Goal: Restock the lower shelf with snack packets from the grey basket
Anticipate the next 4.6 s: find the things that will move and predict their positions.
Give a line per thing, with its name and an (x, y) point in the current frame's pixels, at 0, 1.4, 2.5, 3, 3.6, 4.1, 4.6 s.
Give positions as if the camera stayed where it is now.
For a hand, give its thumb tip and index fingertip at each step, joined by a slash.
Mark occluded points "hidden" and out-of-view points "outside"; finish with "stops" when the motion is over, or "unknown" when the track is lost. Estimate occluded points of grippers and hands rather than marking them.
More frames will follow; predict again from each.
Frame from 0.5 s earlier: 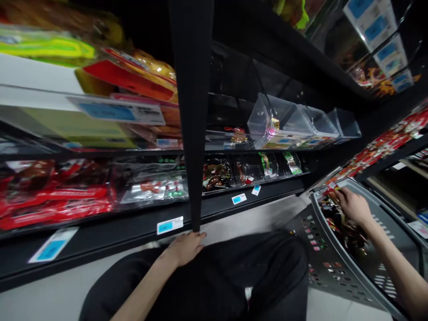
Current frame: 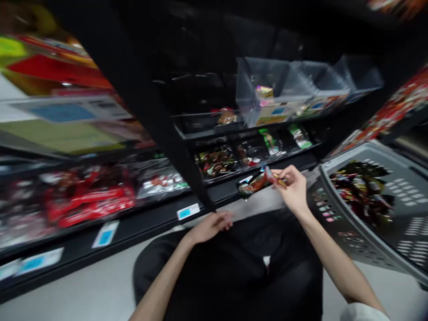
red-topped braised meat snack packet: (257, 183) (233, 208) (225, 214) (223, 212) (238, 193) (238, 196) (239, 188)
left hand: (231, 218)/(236, 217) (225, 215)/(221, 197) unknown
right hand: (273, 179)/(283, 180) (245, 211)/(245, 204) (235, 237)/(245, 232) (236, 237)/(244, 233) (238, 211)/(240, 217) (235, 214)/(239, 219) (246, 200)/(244, 197)

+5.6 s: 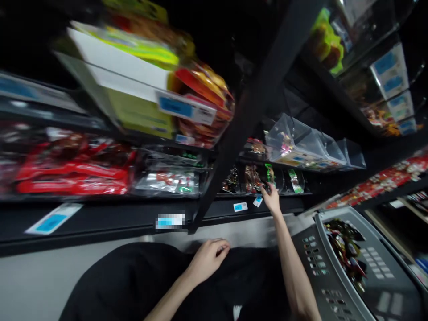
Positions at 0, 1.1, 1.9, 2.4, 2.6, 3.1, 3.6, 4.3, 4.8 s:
red-topped braised meat snack packet: hidden hidden (339, 237) (282, 238) (249, 239) (227, 232) (232, 230) stops
left hand: (227, 247)/(231, 253) (226, 269)/(227, 268) (231, 265)/(235, 267) (234, 245)/(238, 244) (231, 245)/(235, 233) (230, 238)/(229, 234) (229, 250)/(226, 239) (230, 255)/(225, 235) (229, 248)/(230, 240)
right hand: (262, 188)/(264, 183) (354, 270)/(348, 268) (347, 236)/(341, 232) unknown

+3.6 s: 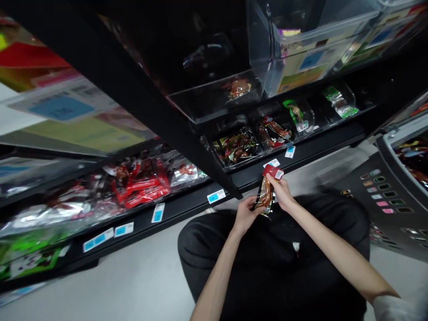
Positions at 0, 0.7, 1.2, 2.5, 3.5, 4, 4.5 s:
red-topped braised meat snack packet: (267, 190) (270, 190) (268, 191) (253, 200) (254, 187) (293, 167) (274, 130)
left hand: (268, 208)/(263, 199) (270, 212)/(260, 196) (265, 207)/(264, 201) (232, 190)/(235, 197) (266, 205)/(261, 198) (263, 203)/(262, 198) (261, 206)/(266, 205)
right hand: (267, 175)/(266, 180) (273, 173)/(272, 175) (274, 177)/(277, 169) (269, 216)/(265, 208) (263, 211)/(255, 197) (294, 180)/(290, 174) (286, 124)/(290, 118)

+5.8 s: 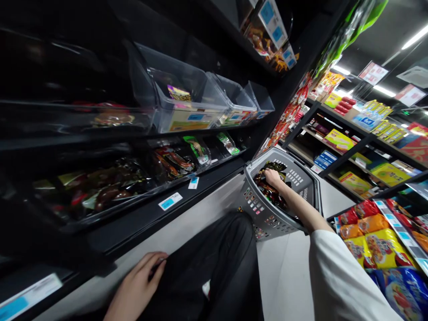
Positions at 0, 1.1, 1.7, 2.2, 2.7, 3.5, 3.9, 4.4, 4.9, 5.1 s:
red-topped braised meat snack packet: hidden (202, 210) (179, 237) (164, 235) (167, 231) (182, 231) (182, 232) (181, 233) (181, 230) (170, 237)
left hand: (167, 261)/(169, 258) (143, 264)/(157, 239) (174, 263)/(176, 245) (153, 258)/(155, 244) (151, 269)/(161, 242) (181, 278)/(191, 273) (181, 278)/(192, 273) (184, 282)/(196, 276) (158, 271)/(179, 251) (126, 268)/(145, 250)
right hand: (268, 176)/(265, 174) (194, 210)/(187, 202) (182, 209)/(179, 219) (177, 217)/(177, 212) (187, 208)/(172, 216) (183, 209)/(180, 213) (183, 210)/(180, 214) (183, 210)/(181, 215) (180, 213)/(183, 211) (176, 225)/(184, 220)

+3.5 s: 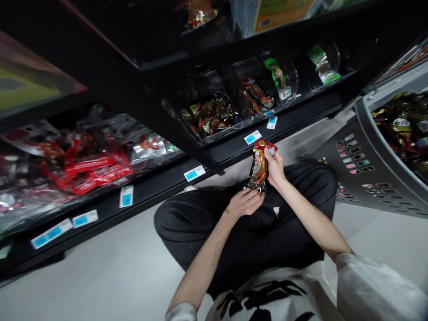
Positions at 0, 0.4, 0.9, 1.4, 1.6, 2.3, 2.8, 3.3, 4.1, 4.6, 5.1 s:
red-topped braised meat snack packet: (260, 166) (260, 166) (260, 167) (260, 165) (252, 167) (268, 166) (285, 87) (255, 93) stops
left hand: (260, 198)/(267, 198) (260, 198)/(267, 199) (262, 202)/(270, 202) (246, 187)/(260, 180) (229, 177)/(238, 170) (264, 197)/(266, 197) (261, 197)/(267, 195) (253, 193)/(266, 191) (256, 192)/(263, 191) (257, 190)/(263, 188) (229, 176)/(248, 166)
right hand: (264, 147)/(261, 150) (264, 147)/(261, 151) (264, 148)/(261, 152) (261, 150)/(263, 149) (259, 159)/(264, 157) (260, 186)/(260, 181) (280, 100)/(287, 93) (308, 190)/(302, 180) (400, 141)/(412, 142) unknown

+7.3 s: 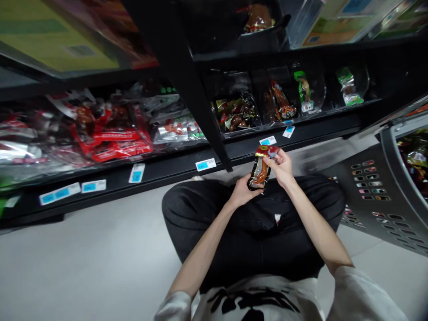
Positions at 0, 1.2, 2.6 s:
red-topped braised meat snack packet: (262, 168) (267, 159) (296, 91)
left hand: (263, 191)/(261, 178) (257, 178)/(252, 171) (263, 186)/(269, 184)
right hand: (263, 159)/(267, 150) (272, 152)/(271, 150) (307, 98)/(324, 83)

